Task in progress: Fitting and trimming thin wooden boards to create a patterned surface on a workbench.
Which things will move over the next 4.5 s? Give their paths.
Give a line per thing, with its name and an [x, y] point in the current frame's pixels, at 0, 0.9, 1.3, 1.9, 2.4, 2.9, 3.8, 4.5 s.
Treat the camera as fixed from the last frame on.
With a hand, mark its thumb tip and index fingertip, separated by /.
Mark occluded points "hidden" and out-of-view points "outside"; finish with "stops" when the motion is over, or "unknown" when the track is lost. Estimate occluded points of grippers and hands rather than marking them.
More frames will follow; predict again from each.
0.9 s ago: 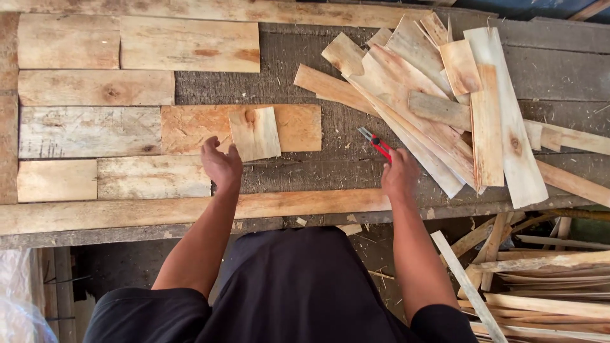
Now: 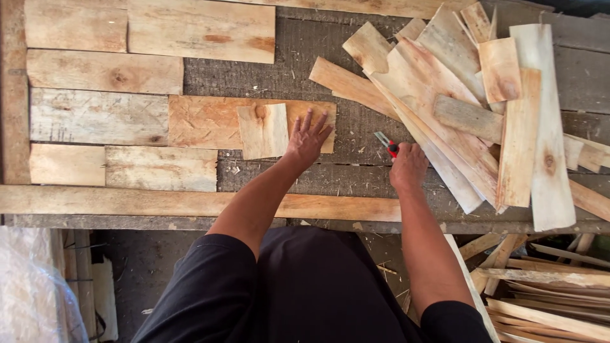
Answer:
red utility knife: [391, 147] [335, 127] [333, 126] [333, 124] [332, 127] [333, 134] [334, 148] [335, 161]
left hand: [315, 143]/[332, 125] [319, 147]/[327, 123] [319, 147]/[328, 124] [309, 144]/[329, 128] [310, 145]/[327, 128] [312, 144]/[328, 127] [328, 150]/[328, 124] [328, 152]/[329, 125]
right hand: [394, 159]/[400, 148] [337, 144]/[344, 117] [334, 146]/[341, 115] [335, 137]/[341, 115] [331, 141]/[340, 116] [334, 153]/[340, 125] [332, 170]/[340, 141] [336, 178]/[341, 151]

